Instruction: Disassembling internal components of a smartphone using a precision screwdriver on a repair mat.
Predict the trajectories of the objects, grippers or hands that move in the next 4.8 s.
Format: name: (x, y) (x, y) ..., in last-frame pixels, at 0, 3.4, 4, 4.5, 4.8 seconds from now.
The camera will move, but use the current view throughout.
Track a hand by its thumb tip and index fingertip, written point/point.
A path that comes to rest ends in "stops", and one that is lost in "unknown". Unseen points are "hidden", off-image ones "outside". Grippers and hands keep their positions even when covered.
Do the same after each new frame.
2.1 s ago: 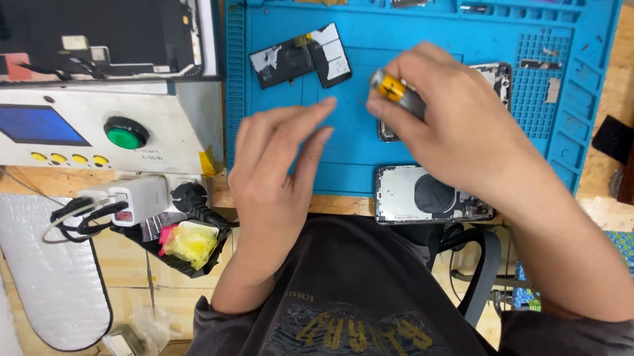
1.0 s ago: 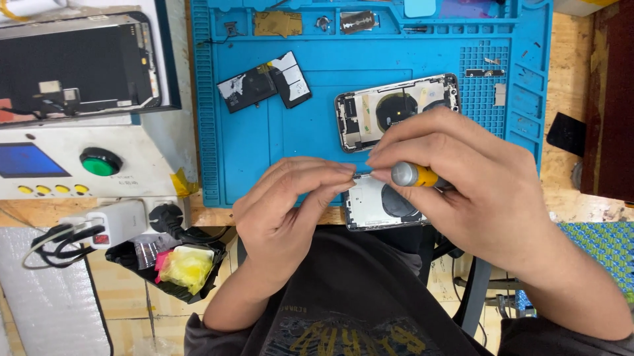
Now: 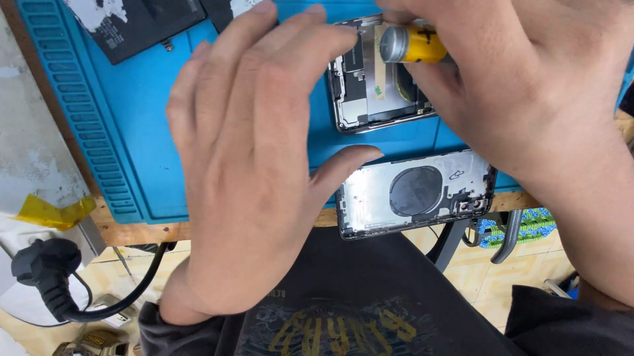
gray and yellow precision screwdriver: (418, 44) outside hidden (254, 155) (228, 166)
left hand: (384, 135)/(338, 47) outside/(431, 350) (315, 292)/(312, 277) (315, 283)/(309, 268) (316, 283)/(312, 268)
right hand: (454, 6)/outside outside unknown

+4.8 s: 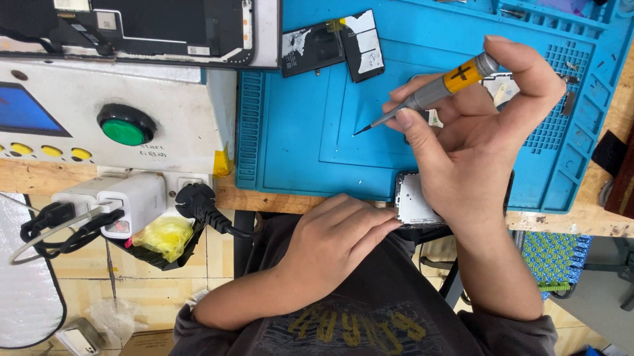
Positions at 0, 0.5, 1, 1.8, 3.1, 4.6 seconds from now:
gray and yellow precision screwdriver: (433, 93) (559, 190) (629, 228) outside outside (535, 128)
left hand: (395, 227)/(393, 216) (445, 249)/(418, 211) (526, 263)/(520, 252) (529, 254)/(539, 246) (462, 127)/(487, 54) (486, 106)/(454, 50)
right hand: (402, 110)/(483, 60) (544, 208)/outside (609, 245)/outside (617, 238)/outside outside (513, 139)/(518, 101)

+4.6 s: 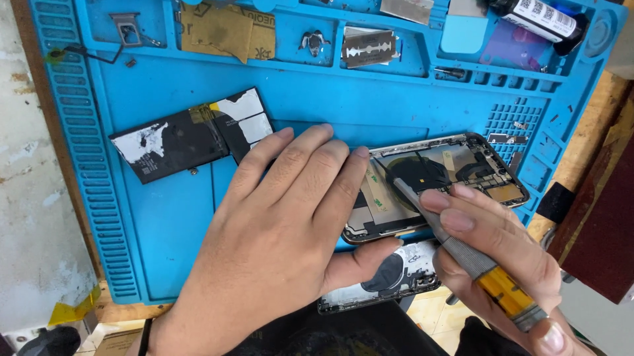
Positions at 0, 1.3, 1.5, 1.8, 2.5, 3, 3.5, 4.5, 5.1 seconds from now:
gray and yellow precision screwdriver: (464, 252) (441, 257) (442, 258) (444, 260) (431, 257) (434, 266) (441, 270) (493, 169) outside
left hand: (398, 247)/(363, 157) (398, 239)/(360, 152) (394, 239)/(357, 152) (393, 243)/(353, 152) (383, 247)/(341, 154) (381, 248)/(336, 156) (378, 251)/(333, 159) (367, 265)/(330, 189) outside
right hand: (440, 255)/(446, 213) (412, 257)/(434, 224) (416, 267)/(438, 219) (418, 279)/(442, 226) (410, 269)/(451, 234) (421, 275)/(446, 220) (461, 282)/(475, 214) (514, 165)/(494, 143) unknown

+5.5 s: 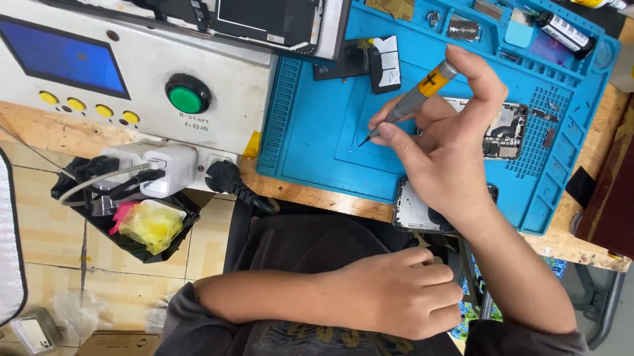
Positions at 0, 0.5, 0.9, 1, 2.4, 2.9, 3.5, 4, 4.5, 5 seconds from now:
gray and yellow precision screwdriver: (411, 101) (409, 82) (540, 127) (557, 160) (633, 200) outside (616, 161) (521, 157) (513, 124) (504, 135)
left hand: (459, 294)/(430, 307) (459, 296)/(429, 308) (432, 226)/(405, 207) (463, 220)/(444, 194) (512, 225)/(519, 210) (513, 222)/(516, 189) (442, 148)/(472, 80) (457, 132)/(477, 71) (462, 133)/(470, 66) (461, 133)/(465, 61)
right hand: (382, 124)/(445, 63) (378, 103)/(450, 40) (499, 153)/(632, 77) (536, 186)/outside (576, 202)/outside (582, 198)/outside (565, 144)/(626, 138) (528, 167)/(497, 133) (552, 128)/(484, 119) (506, 145)/(480, 117)

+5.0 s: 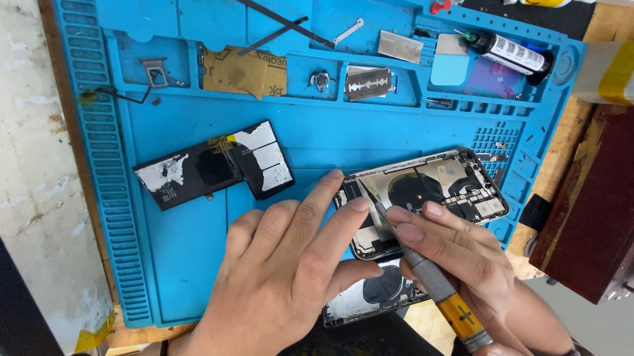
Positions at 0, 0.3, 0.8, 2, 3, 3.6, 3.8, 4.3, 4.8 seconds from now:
gray and yellow precision screwdriver: (431, 274) (429, 273) (429, 274) (399, 274) stops
right hand: (431, 301)/(403, 228) (401, 279)/(403, 224) (398, 281)/(402, 224) (386, 282)/(400, 247) (381, 278)/(399, 255) (379, 279)/(403, 263) (385, 286)/(404, 266) (409, 299)/(417, 264) (405, 288)/(418, 260)

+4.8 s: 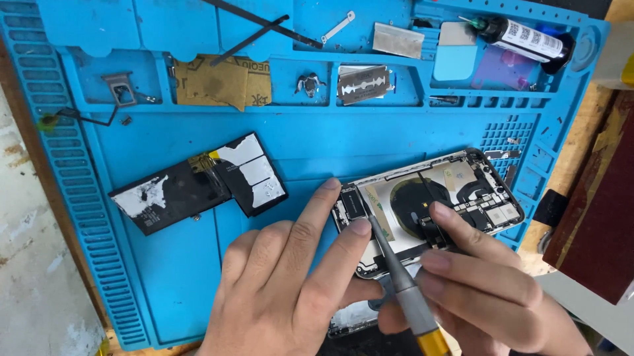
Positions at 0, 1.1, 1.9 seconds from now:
gray and yellow precision screwdriver: (408, 295) (404, 303) outside
left hand: (389, 287)/(365, 223) (388, 289)/(363, 227) (370, 292)/(401, 288)
right hand: (418, 306)/(432, 277) (395, 310)/(416, 282) outside

